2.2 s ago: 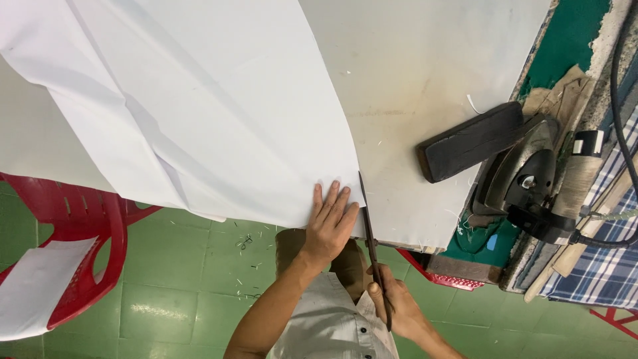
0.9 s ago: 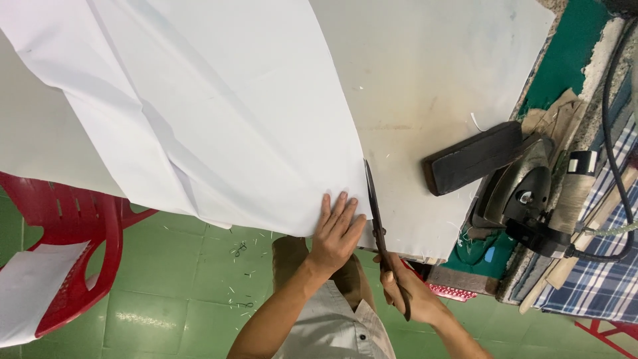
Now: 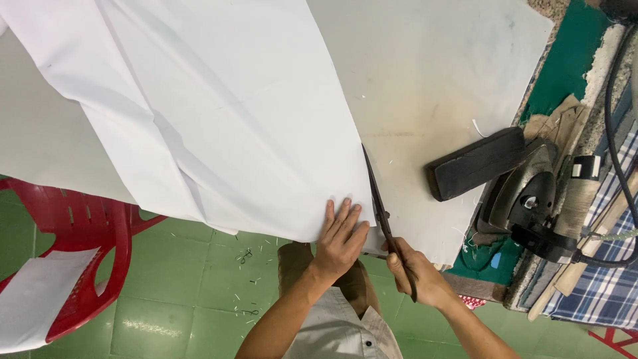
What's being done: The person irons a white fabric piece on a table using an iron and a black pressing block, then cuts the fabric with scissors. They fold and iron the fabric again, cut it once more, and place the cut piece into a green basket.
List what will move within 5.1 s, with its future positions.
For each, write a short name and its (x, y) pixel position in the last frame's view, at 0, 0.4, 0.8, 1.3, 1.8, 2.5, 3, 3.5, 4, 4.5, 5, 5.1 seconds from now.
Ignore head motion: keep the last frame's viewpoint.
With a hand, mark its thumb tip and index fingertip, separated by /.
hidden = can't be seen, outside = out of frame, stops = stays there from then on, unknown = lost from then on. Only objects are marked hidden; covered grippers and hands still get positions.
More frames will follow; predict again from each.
large dark tailor scissors: (383, 216) (379, 203) (382, 202) (379, 192) (416, 227) (462, 287) (436, 253) (408, 220) (385, 223) (363, 184) stops
white fabric piece: (239, 105) (238, 102) (238, 100) (238, 99) (247, 122) (256, 146) (229, 128) (222, 81) (216, 72) (201, 59) stops
left hand: (368, 223)/(368, 224) (368, 221)/(367, 225) (367, 221)/(368, 226) (368, 225)/(370, 224) (378, 235)/(369, 226) (443, 313)/(440, 294) (368, 208)/(353, 193) (361, 168)/(357, 173) (351, 198)/(348, 201) (344, 202)/(344, 203) stops
right hand: (387, 256)/(380, 256) (382, 243)/(375, 240) (386, 241)/(382, 245) (385, 226)/(379, 238) (415, 265)/(406, 267) (463, 326)/(457, 324) (438, 290)/(425, 272) (412, 256)/(403, 254) (402, 257)/(382, 257) (370, 220)/(360, 226) (366, 217)/(357, 219) (366, 218)/(356, 219)

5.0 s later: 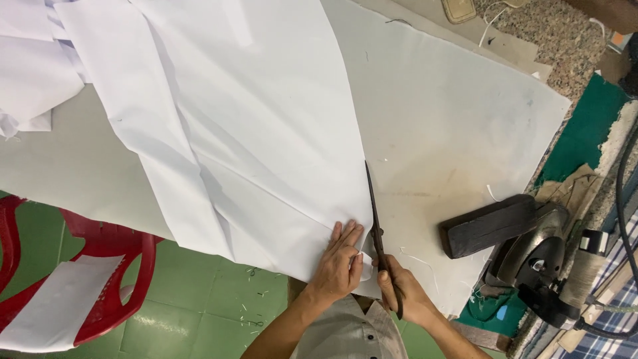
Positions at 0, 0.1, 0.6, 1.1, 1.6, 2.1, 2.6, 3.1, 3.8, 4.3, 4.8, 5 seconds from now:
large dark tailor scissors: (377, 232) (377, 233) (406, 246) (381, 230) (374, 211) (375, 210) (372, 196) (370, 187) (369, 167) (370, 168) (367, 161) (367, 160)
white fabric piece: (242, 135) (245, 137) (247, 135) (239, 133) (230, 129) (232, 129) (229, 127) (229, 125) (232, 125) (228, 124) stops
left hand: (360, 255)/(359, 255) (360, 256)/(359, 254) (372, 206)/(357, 194) (367, 207)/(359, 210) (366, 205)/(358, 208) (365, 206)/(358, 209) (362, 208)/(356, 210) (360, 208)/(355, 209) stops
right hand: (378, 272)/(369, 267) (378, 272)/(368, 267) (410, 285)/(394, 272) (392, 269)/(374, 265) (375, 250)/(368, 249) (379, 249)/(370, 250) (369, 233)/(369, 238) (370, 224)/(367, 227) (365, 204)/(365, 209) (369, 205)/(364, 202) (362, 197)/(366, 207) (362, 197)/(366, 207)

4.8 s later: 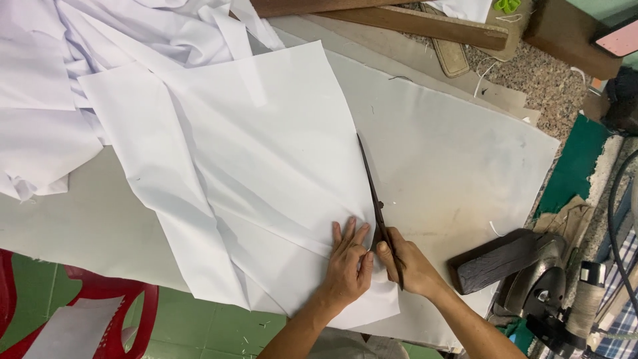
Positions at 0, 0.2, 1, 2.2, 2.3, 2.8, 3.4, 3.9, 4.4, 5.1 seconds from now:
large dark tailor scissors: (378, 205) (378, 205) (427, 246) (379, 207) (379, 206) (378, 207) (372, 185) (371, 172) (372, 163) (367, 146)
white fabric piece: (250, 186) (250, 186) (266, 196) (256, 183) stops
left hand: (370, 255)/(367, 255) (370, 255)/(367, 256) (377, 200)/(356, 181) (361, 182)/(355, 188) (361, 181)/(355, 188) (361, 181)/(355, 186) (358, 182)/(352, 188) (356, 183)/(353, 187) (361, 181)/(355, 186) (361, 182)/(355, 187)
right hand: (376, 244)/(378, 250) (377, 243)/(379, 249) (438, 289)/(417, 275) (384, 242)/(378, 247) (385, 242)/(379, 247) (386, 244)/(377, 246) (376, 221)/(373, 229) (377, 206)/(372, 216) (377, 190)/(380, 213) (371, 172)/(378, 197)

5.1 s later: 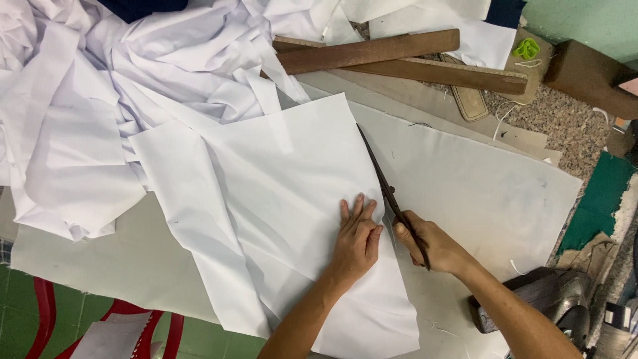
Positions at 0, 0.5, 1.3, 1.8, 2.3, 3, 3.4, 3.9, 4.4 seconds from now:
large dark tailor scissors: (388, 190) (383, 178) (377, 170) (375, 172) (432, 165) (454, 222) stops
white fabric piece: (284, 223) (285, 224) (283, 223) (284, 223) (285, 222) (312, 203) (305, 199) (318, 204) (316, 204)
left hand: (382, 226)/(376, 230) (382, 225)/(376, 229) (378, 226)/(374, 232) (376, 225)/(371, 232) (381, 226)/(374, 228) (224, 234)/(196, 242) (158, 254)/(169, 248) (173, 266)/(171, 270) (174, 272)/(171, 268)
right hand: (393, 219)/(399, 238) (388, 206)/(394, 224) (375, 199)/(384, 219) (375, 197)/(381, 220) (405, 200)/(425, 196) (379, 223)/(404, 204) (378, 216)/(391, 205) (383, 226)/(394, 220) (373, 234)/(391, 245)

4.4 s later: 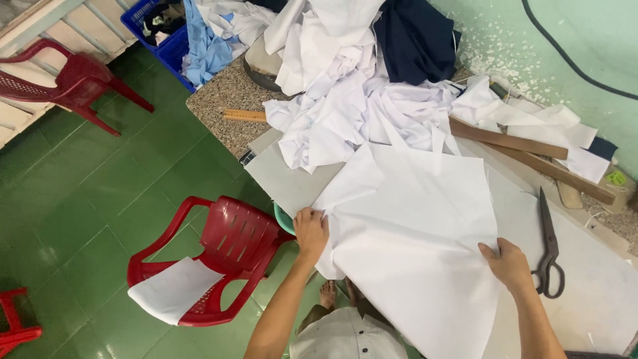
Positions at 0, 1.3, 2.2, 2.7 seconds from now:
white fabric piece: (411, 239) (195, 314) (200, 290) (200, 290)
left hand: (325, 217)/(321, 215) outside (127, 320)/(105, 323) (322, 242)/(319, 216)
right hand: (482, 245)/(494, 260) (213, 213)/(210, 213) (184, 234)/(178, 218) (367, 287)/(373, 273)

